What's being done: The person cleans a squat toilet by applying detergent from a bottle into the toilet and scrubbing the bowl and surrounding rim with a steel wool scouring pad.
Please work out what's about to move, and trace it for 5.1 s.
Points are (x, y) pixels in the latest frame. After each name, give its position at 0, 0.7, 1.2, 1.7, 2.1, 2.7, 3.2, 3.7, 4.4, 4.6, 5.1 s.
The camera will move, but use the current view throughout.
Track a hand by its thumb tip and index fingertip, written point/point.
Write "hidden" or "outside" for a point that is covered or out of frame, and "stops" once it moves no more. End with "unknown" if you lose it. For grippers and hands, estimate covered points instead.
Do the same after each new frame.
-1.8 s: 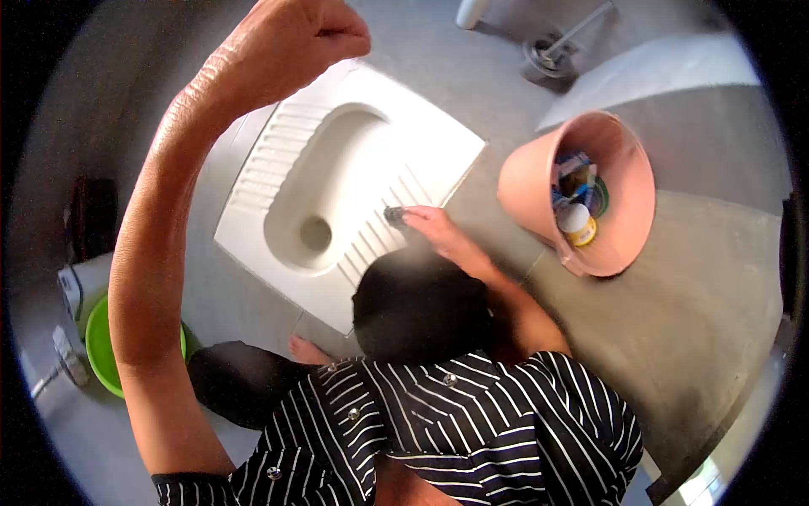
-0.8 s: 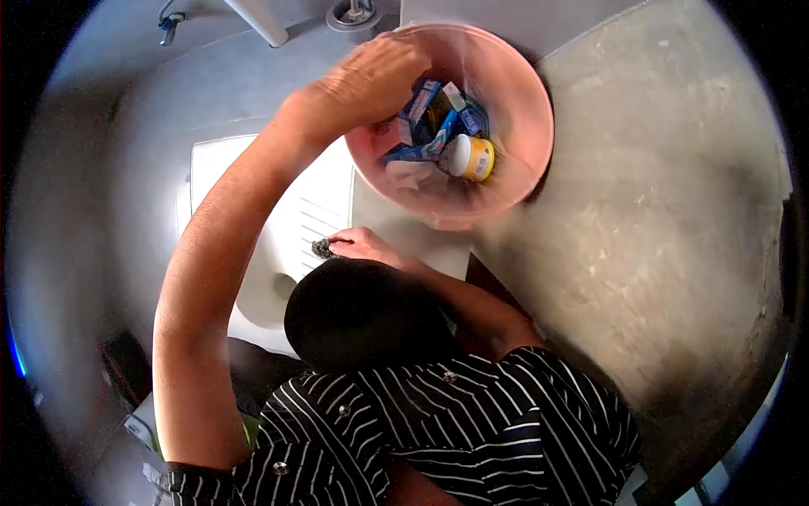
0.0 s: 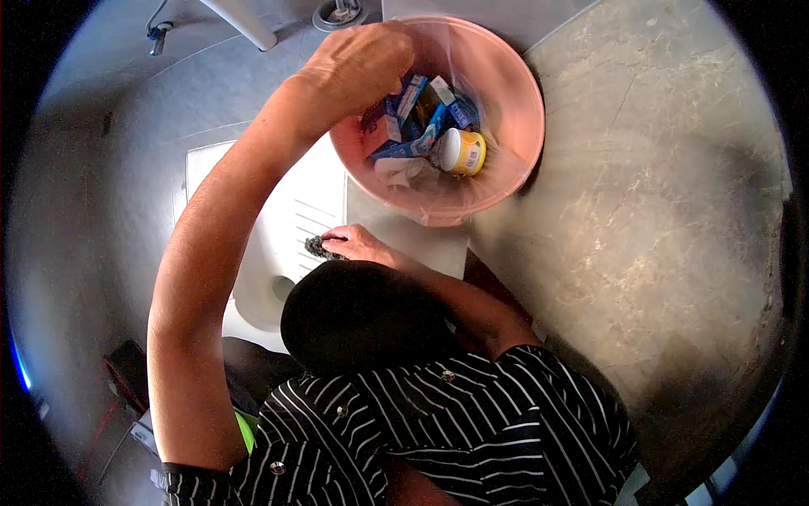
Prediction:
steel wool scouring pad: (319, 247) (319, 245) (319, 242) (318, 243) (317, 243) (317, 242) (302, 252) (258, 208) (288, 249) (297, 306) (296, 300)
left hand: (392, 67)/(394, 70) (389, 67)/(397, 71) (411, 64)/(422, 54) (399, 67)/(400, 69) (422, 63)/(414, 69) (433, 24)/(428, 28) (178, 103)/(258, 67) (220, 401)/(206, 399) (251, 454)/(231, 438) (252, 450)/(231, 432) (254, 444)/(236, 428)
right hand: (327, 249)/(321, 243) (328, 248)/(322, 243) (327, 248)/(322, 239) (325, 245)/(322, 240) (324, 248)/(320, 239) (327, 247)/(320, 241) (305, 251)/(302, 241) (247, 204)/(248, 199) (287, 250)/(287, 245) (292, 299)/(291, 298) (296, 293)/(297, 294)

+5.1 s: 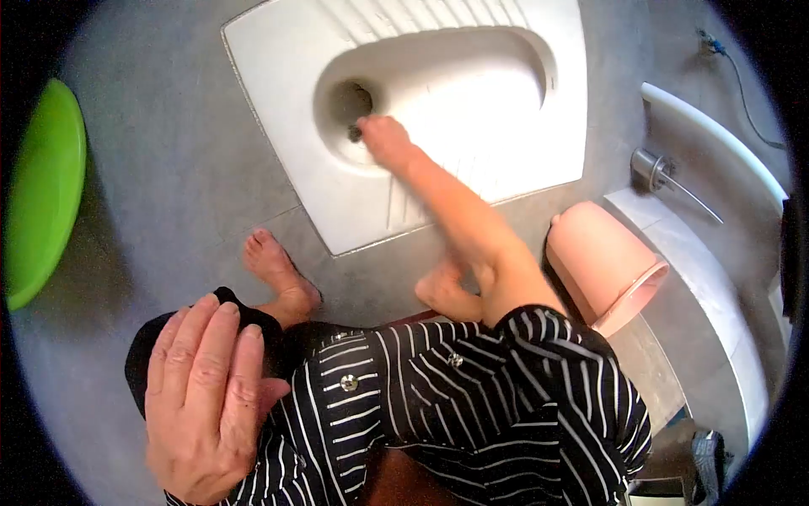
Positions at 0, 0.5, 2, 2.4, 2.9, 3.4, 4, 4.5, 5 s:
steel wool scouring pad: (355, 133) (368, 136) (335, 159) (344, 173) (418, 178) (433, 196) (414, 201) (418, 164) (404, 162)
left hand: (275, 391)/(253, 329) (269, 409)/(244, 352) (284, 400)/(257, 349) (285, 403)/(266, 354) (283, 401)/(281, 358) (283, 405)/(281, 362) (282, 404)/(277, 359) (268, 397)/(274, 353) (281, 403)/(278, 357)
right hand: (370, 132)/(363, 129) (379, 137)/(372, 129) (349, 170)/(341, 161) (359, 185)/(354, 180) (423, 188)/(423, 186) (430, 207)/(435, 201) (414, 207)/(418, 203) (420, 174)/(424, 171) (408, 174)/(412, 172)

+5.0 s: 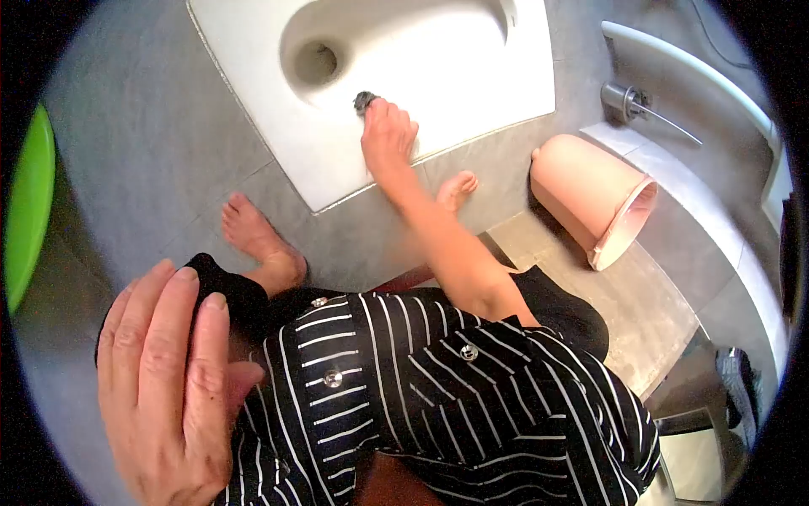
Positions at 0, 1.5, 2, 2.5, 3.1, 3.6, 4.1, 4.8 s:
steel wool scouring pad: (365, 102) (323, 122) (299, 118) (356, 120) (363, 172) (384, 159) (384, 165) (362, 98)
left hand: (239, 380)/(215, 298) (245, 404)/(211, 336) unknown
right hand: (372, 114)/(376, 112) (331, 132)/(333, 128) (312, 130)/(308, 121) (366, 129)/(369, 115) (368, 175)/(371, 165) (383, 158)/(396, 156) (388, 172)/(393, 164) (370, 113)/(376, 103)

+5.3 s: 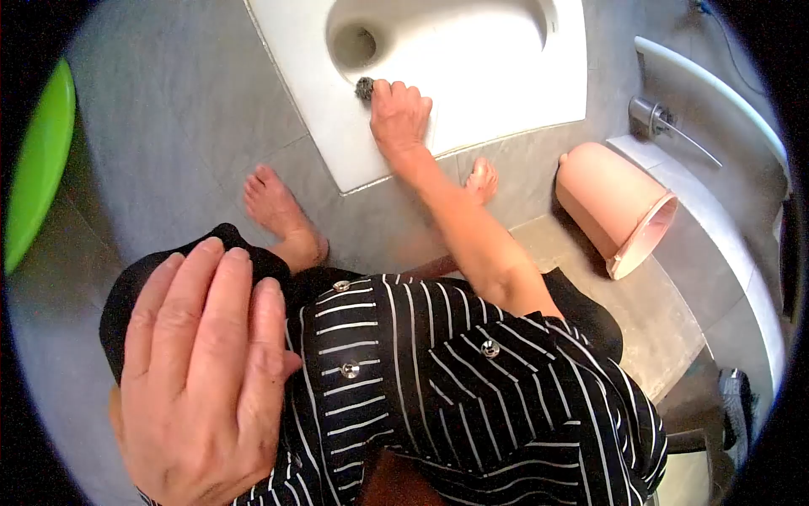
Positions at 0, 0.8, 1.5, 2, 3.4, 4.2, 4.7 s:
steel wool scouring pad: (365, 90) (370, 172) (468, 104) (519, 24) (474, 137) (492, 86) (483, 82)
left hand: (282, 372)/(268, 286) (269, 377)/(247, 296) (273, 375)/(260, 289) (278, 369)/(278, 284) (249, 290)/(247, 236) (340, 245)/(378, 174) (362, 211)/(395, 152)
right hand: (380, 104)/(378, 98) (384, 180)/(374, 174) (472, 114)/(476, 107) (527, 30)/(530, 28) (482, 143)/(485, 138) (492, 94)/(494, 96) (486, 91)/(490, 94)

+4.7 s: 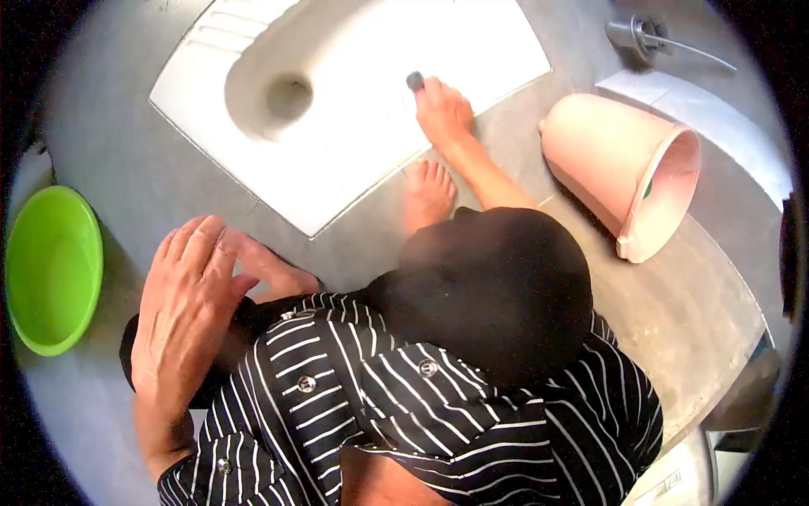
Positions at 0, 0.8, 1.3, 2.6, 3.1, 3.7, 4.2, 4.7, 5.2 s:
steel wool scouring pad: (415, 82) (398, 101) (389, 99) (478, 56) (480, 17) (497, 9) (353, 32) (354, 25) (266, 94)
left hand: (231, 283)/(229, 239) (241, 304)/(235, 256) (244, 305)/(241, 254) (244, 315)/(238, 265) (241, 310)/(231, 258) (208, 345)/(190, 292) (210, 355)/(185, 305) (193, 382)/(165, 329) (196, 379)/(169, 327)
right hand: (420, 90)/(428, 91) (410, 107)/(410, 103) (401, 111)/(400, 106) (484, 69)/(489, 67) (484, 29)/(489, 26) (502, 19)/(507, 17) (365, 39)/(360, 32) (368, 39)/(359, 24) (284, 101)/(283, 98)

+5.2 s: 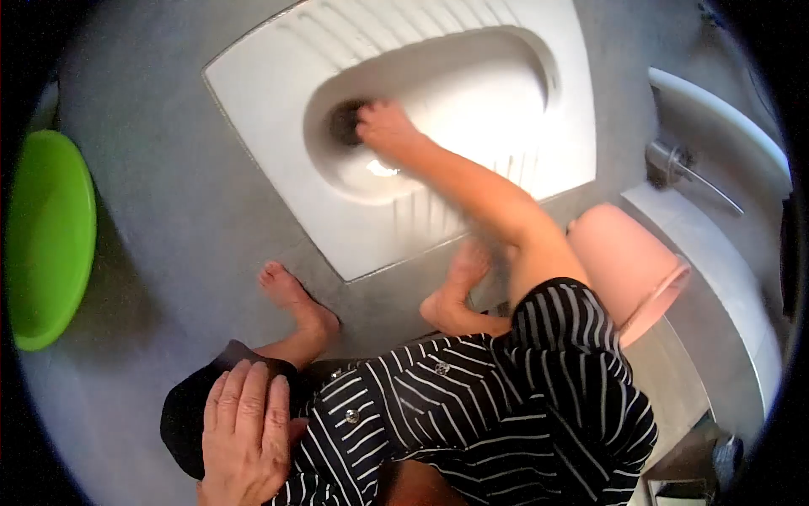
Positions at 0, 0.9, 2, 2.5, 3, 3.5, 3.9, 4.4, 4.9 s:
steel wool scouring pad: (355, 119) (496, 45) (529, 68) (454, 76) (366, 87) (522, 58) (399, 190) (486, 154) (440, 164)
left hand: (296, 430)/(281, 381) (308, 421)/(299, 380) (314, 424)/(305, 380) (308, 427)/(298, 383) (303, 423)/(295, 380) (296, 420)/(286, 375) (294, 422)/(288, 379) (278, 415)/(276, 372) (283, 412)/(272, 374)
right hand: (372, 134)/(371, 131) (466, 44)/(489, 44) (522, 85)/(525, 75) (458, 99)/(453, 95) (363, 117)/(363, 96) (511, 81)/(520, 68) (393, 179)/(396, 177) (487, 140)/(488, 138) (432, 173)/(448, 161)

